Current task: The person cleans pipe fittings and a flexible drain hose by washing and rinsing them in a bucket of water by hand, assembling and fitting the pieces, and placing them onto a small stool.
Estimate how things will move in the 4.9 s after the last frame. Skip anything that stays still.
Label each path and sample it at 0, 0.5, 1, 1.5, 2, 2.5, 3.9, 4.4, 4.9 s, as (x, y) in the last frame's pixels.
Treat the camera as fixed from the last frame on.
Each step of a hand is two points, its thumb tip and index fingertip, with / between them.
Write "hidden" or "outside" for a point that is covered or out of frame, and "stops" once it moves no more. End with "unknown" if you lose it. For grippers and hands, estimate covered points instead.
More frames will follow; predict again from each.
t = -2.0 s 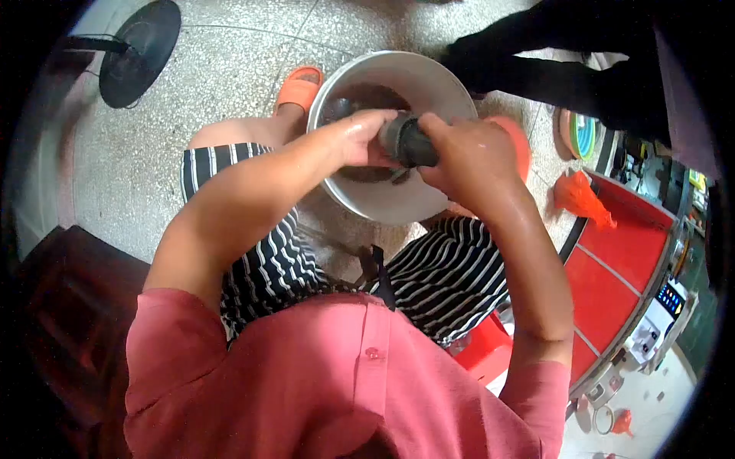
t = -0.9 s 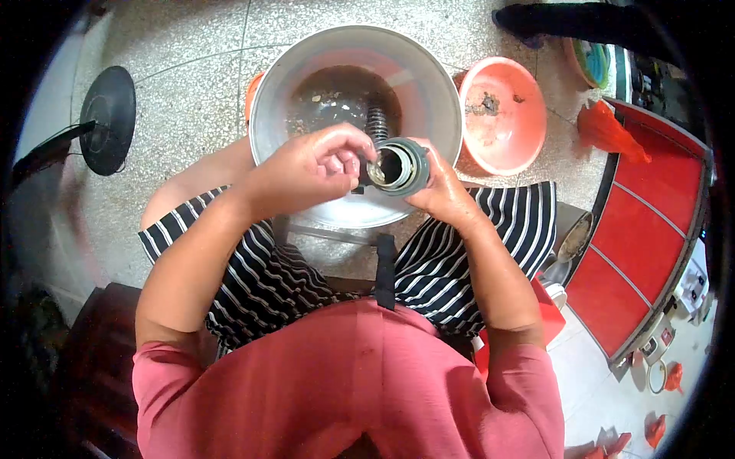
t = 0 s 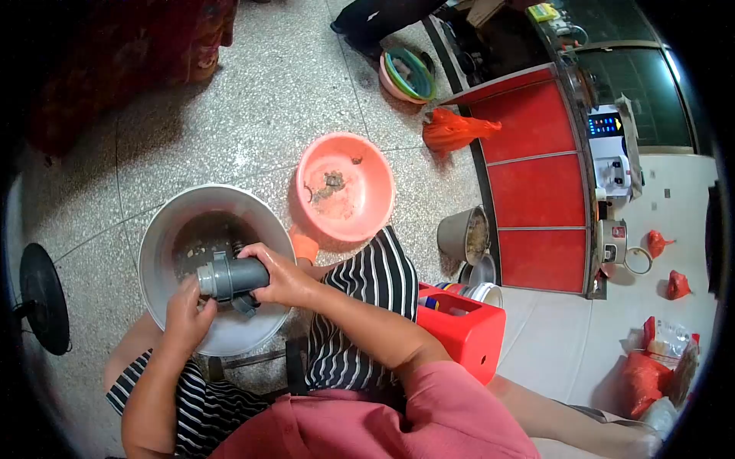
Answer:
grey U-shaped drain pipe fitting: (235, 278) (232, 291) (236, 289) (233, 288) (234, 290) (237, 275) (228, 263) (230, 274) (222, 277)
left hand: (212, 301)/(210, 281) (216, 322)/(222, 309) (224, 315)/(227, 297) (214, 314)/(221, 299) (223, 324)/(233, 304) (200, 306)/(205, 284) (183, 214)/(182, 207) (187, 300)/(190, 276) (202, 300)/(207, 279)
right hand: (258, 294)/(242, 257) (257, 300)/(235, 269) (262, 296)/(240, 264) (254, 297)/(235, 266) (255, 298)/(233, 269) (254, 289)/(240, 254) (245, 279)/(238, 245) (245, 293)/(232, 255) (241, 292)/(226, 256)

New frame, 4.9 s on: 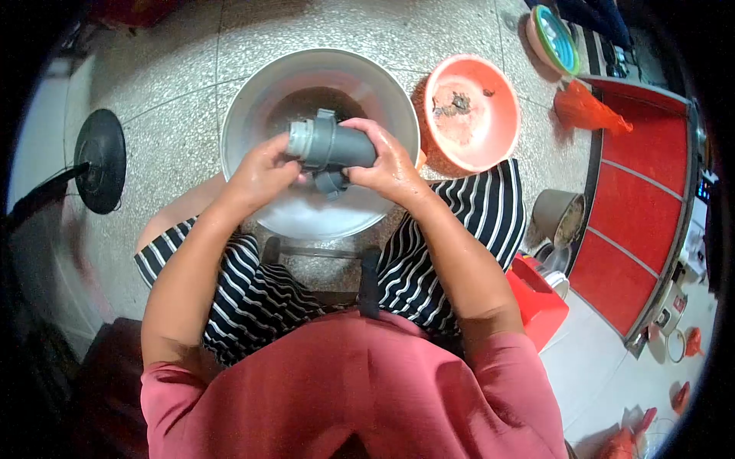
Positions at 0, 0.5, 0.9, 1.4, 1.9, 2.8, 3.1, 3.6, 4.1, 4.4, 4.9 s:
grey U-shaped drain pipe fitting: (333, 147) (331, 171) (334, 147) (333, 157) (333, 157) (336, 141) (344, 134) (337, 143) (331, 158) stops
left hand: (298, 167)/(312, 146) (301, 203)/(322, 184) (306, 171)/(307, 145) (303, 183)/(302, 163) (303, 80)/(305, 100) (256, 146)/(285, 118) (262, 146)/(290, 112) (295, 164)/(314, 151) (299, 186)/(314, 178) (304, 188)/(310, 176) (306, 186)/(305, 171)
right hand: (350, 171)/(346, 126) (355, 190)/(339, 150) (352, 173)/(343, 130) (348, 180)/(342, 137) (349, 176)/(342, 136) (346, 167)/(346, 121) (349, 163)/(355, 119) (347, 166)/(346, 123) (351, 174)/(336, 136) stops

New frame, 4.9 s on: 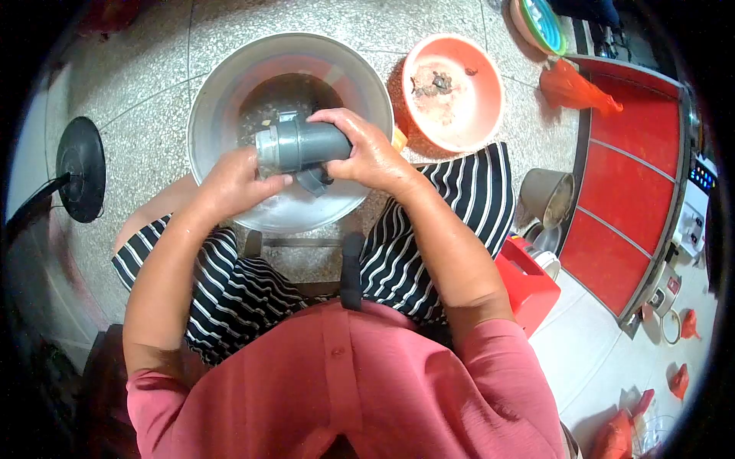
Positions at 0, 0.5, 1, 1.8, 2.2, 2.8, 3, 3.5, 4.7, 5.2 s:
grey U-shaped drain pipe fitting: (305, 146) (305, 144) (298, 158) (275, 130) (273, 136) (278, 152) (287, 171) (298, 161) (277, 110) (305, 127)
left hand: (283, 178)/(282, 161) (280, 174)/(290, 159) (268, 178)/(279, 155) (261, 187)/(268, 170) (269, 184)/(279, 161) (270, 184)/(280, 161) (270, 181)/(280, 157) (263, 180)/(272, 157) (230, 99)/(258, 106) (267, 126)/(272, 103)
right hand: (331, 165)/(316, 121) (329, 164)/(314, 119) (325, 175)/(310, 133) (276, 136)/(283, 113) (275, 138)/(280, 117) (276, 151)/(285, 153) (282, 160)/(285, 161) (288, 151)/(292, 158) (304, 113)/(301, 67) (315, 134)/(320, 103)

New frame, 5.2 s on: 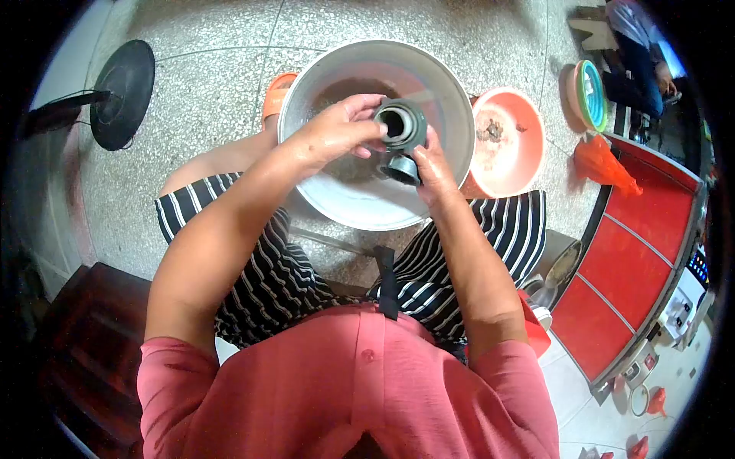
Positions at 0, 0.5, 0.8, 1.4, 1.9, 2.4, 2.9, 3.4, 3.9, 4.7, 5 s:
grey U-shaped drain pipe fitting: (402, 135) (395, 137) (388, 134) (387, 142) (402, 128) (393, 126) (392, 120) (346, 116) (351, 133) (357, 128) (376, 121)
left hand: (384, 122)/(383, 103) (372, 134)/(370, 115) (357, 117)/(358, 114) (353, 99)/(356, 112) (391, 159)/(382, 160) (377, 153)/(373, 155) (371, 121)/(370, 123) (358, 174)/(363, 164) (344, 159)/(356, 142) (348, 166)/(355, 155) (353, 193)/(359, 185)
right hand: (405, 144)/(413, 118) (396, 149)/(412, 119) (395, 144)/(402, 122) (419, 137)/(395, 143) (430, 132)/(409, 132) (422, 127)/(397, 128) (415, 130)/(392, 130) (347, 122)/(369, 116) (345, 142)/(355, 139) (352, 135)/(373, 127) (371, 130)/(392, 120)

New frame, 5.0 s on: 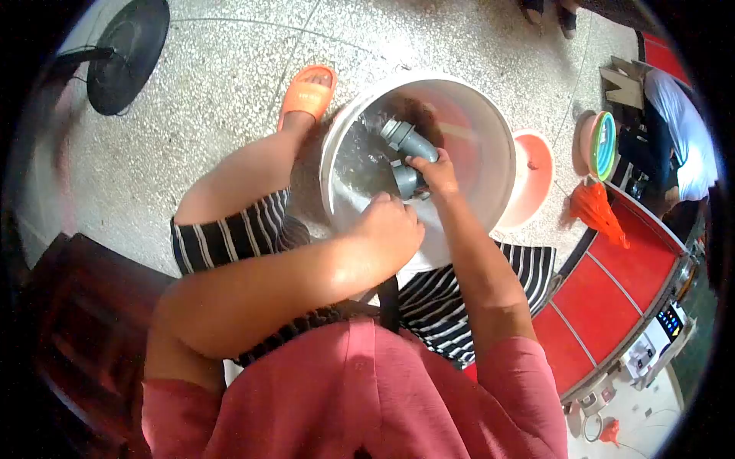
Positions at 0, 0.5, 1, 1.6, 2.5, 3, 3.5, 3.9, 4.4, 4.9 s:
grey U-shaped drain pipe fitting: (413, 149) (414, 162) (396, 148) (371, 171) (390, 152) (417, 150) (425, 144) (439, 150) (395, 157) (378, 173)
left hand: (396, 242)/(402, 234) (408, 246)/(411, 240) (408, 244)/(412, 234) (413, 227)/(418, 207) (397, 241)/(399, 234) (376, 246)/(379, 239) (381, 243)/(382, 236) (385, 250)/(388, 242) (390, 242)/(392, 235) (399, 234)/(404, 223)
right hand: (409, 160)/(428, 151) (425, 166)/(446, 148) (399, 150)/(416, 136) (378, 191)/(374, 184) (385, 159)/(392, 144) (414, 158)/(419, 146) (420, 159)/(436, 147) (440, 165)/(466, 138) (402, 151)/(416, 145) (392, 159)/(381, 158)

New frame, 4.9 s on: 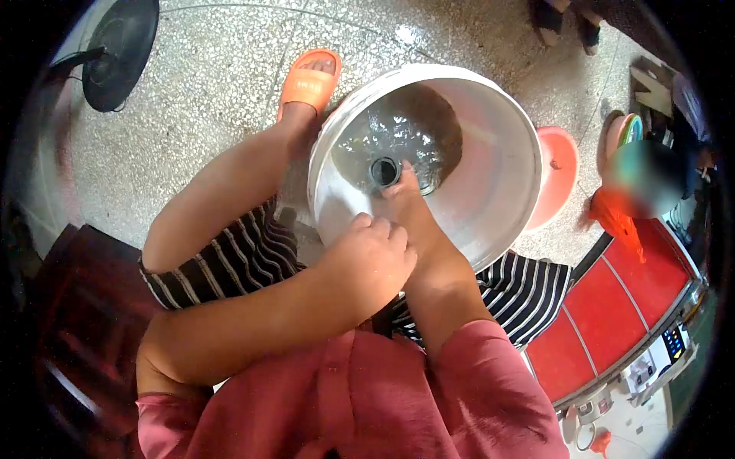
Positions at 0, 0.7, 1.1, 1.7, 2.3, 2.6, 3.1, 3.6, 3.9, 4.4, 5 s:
grey U-shaped drain pipe fitting: (386, 171) (382, 152) (412, 145) (440, 144) (449, 211) (438, 200) (458, 193) (427, 181) (435, 212) (476, 302) (458, 296)
left hand: (390, 271)/(396, 257) (396, 260)/(402, 245) (390, 260)/(395, 249) (440, 229)/(418, 225) (429, 188)/(430, 178) (413, 177)/(414, 161) (421, 169)/(418, 143) (421, 150)/(422, 112) (400, 215)/(399, 182) (424, 336)/(471, 281) (453, 339)/(503, 294)
right hand: (402, 157)/(389, 155) (369, 154)/(370, 152) (400, 152)/(414, 130) (434, 168)/(453, 143) (446, 237)/(452, 187) (441, 228)/(450, 184) (476, 211)/(480, 178) (429, 190)/(450, 160) (437, 227)/(459, 197) (494, 287)/(462, 291) (468, 243)/(447, 241)

